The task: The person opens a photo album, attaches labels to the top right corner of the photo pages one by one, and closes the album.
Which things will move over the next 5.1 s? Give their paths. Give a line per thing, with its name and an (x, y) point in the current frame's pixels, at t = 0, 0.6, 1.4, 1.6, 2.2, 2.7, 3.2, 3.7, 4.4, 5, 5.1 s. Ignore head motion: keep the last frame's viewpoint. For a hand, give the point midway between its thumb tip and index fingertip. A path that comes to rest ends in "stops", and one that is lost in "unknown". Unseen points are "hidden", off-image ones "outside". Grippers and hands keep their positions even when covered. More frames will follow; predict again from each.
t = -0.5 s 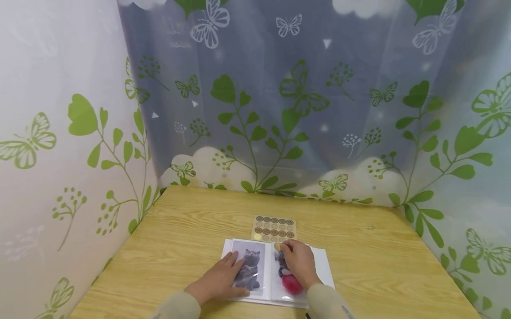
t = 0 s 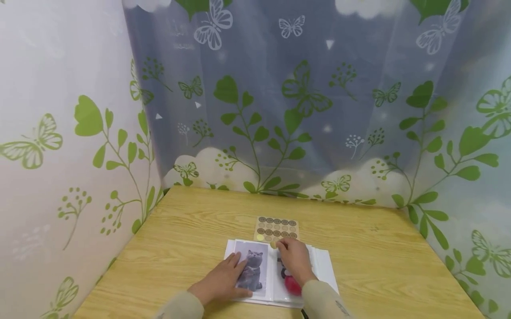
round tan sticker label: (274, 245) (270, 242) (264, 244) (263, 246) hidden hidden (262, 250) stops
right hand: (276, 239) (271, 238) (265, 243) (262, 245) (257, 251) (257, 253) (258, 254) (258, 252) (255, 249) (255, 253) (255, 254)

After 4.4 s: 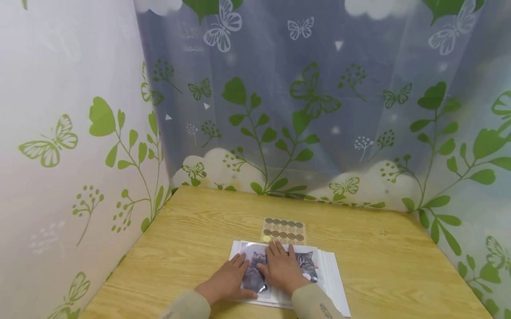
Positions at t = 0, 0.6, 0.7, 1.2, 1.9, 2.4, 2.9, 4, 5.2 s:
left hand: (253, 272) (253, 271) (253, 272) (253, 271) (253, 271) (253, 271) (253, 271) (253, 271) (248, 257)
right hand: (262, 250) (261, 254) (262, 255) (267, 255) (267, 251) (264, 249) (261, 250) (264, 255) (295, 242)

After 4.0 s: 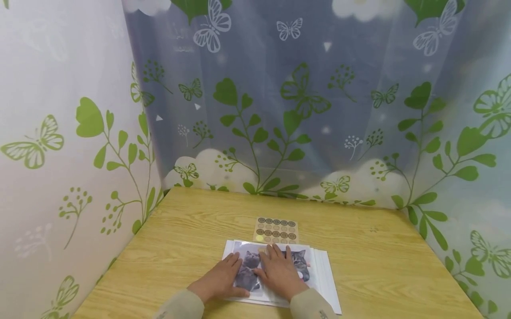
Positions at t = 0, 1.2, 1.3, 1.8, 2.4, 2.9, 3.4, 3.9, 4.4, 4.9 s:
sheet of round stickers: (276, 230) (276, 230) (276, 230) (276, 230) (276, 230) (276, 230) (277, 230) (277, 230) (279, 227) (286, 219)
left hand: (246, 271) (241, 257) (241, 253) (243, 237) (253, 226) (257, 232) (257, 235) (257, 233) (260, 224) (269, 213)
right hand: (257, 254) (287, 241) (291, 240) (303, 237) (304, 232) (298, 232) stops

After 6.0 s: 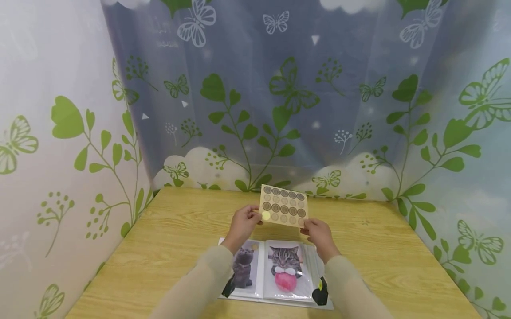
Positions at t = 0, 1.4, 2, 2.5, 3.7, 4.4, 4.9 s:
sheet of round stickers: (283, 206) (289, 222) (282, 232) (285, 231) (287, 231) (286, 233) (284, 236)
round tan sticker label: hidden hidden hidden hidden (284, 248) (291, 244) (303, 243)
left hand: (262, 209) (275, 233) (277, 240) (278, 242) (282, 242) (280, 241) (275, 237)
right hand: (302, 219) (311, 233) (287, 241) (281, 243) (285, 243) (292, 239) (302, 235)

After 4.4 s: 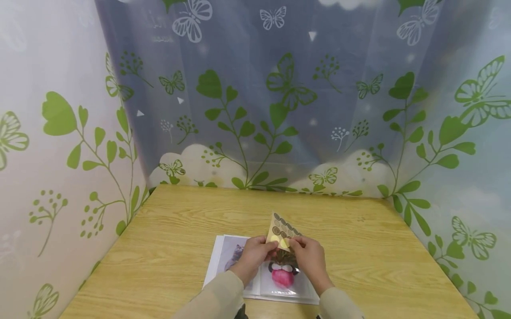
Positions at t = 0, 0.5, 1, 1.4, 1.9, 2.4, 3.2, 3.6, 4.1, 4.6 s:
sheet of round stickers: (283, 230) (281, 234) (269, 223) (266, 219) (267, 224) stops
round tan sticker label: (287, 242) (300, 240) (303, 241) (305, 242) (305, 244) (306, 244) (308, 245) (307, 244) (307, 245) (303, 241)
left hand: (277, 239) (272, 235) (261, 223) (256, 220) (249, 218) (257, 228) (281, 265) stops
right hand: (289, 237) (299, 233) (305, 236) (307, 238) (307, 239) (309, 239) (312, 239) (310, 239) (309, 240) (303, 237)

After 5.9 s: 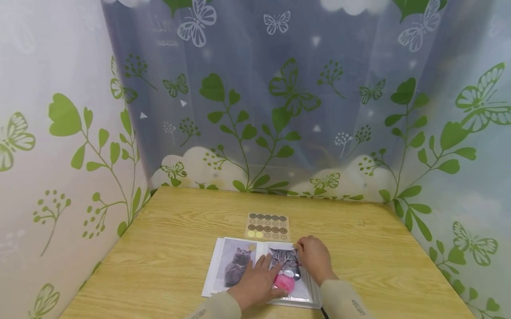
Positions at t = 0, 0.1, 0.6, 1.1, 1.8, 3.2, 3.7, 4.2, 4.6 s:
right hand: (295, 242) (294, 243) (291, 249) stops

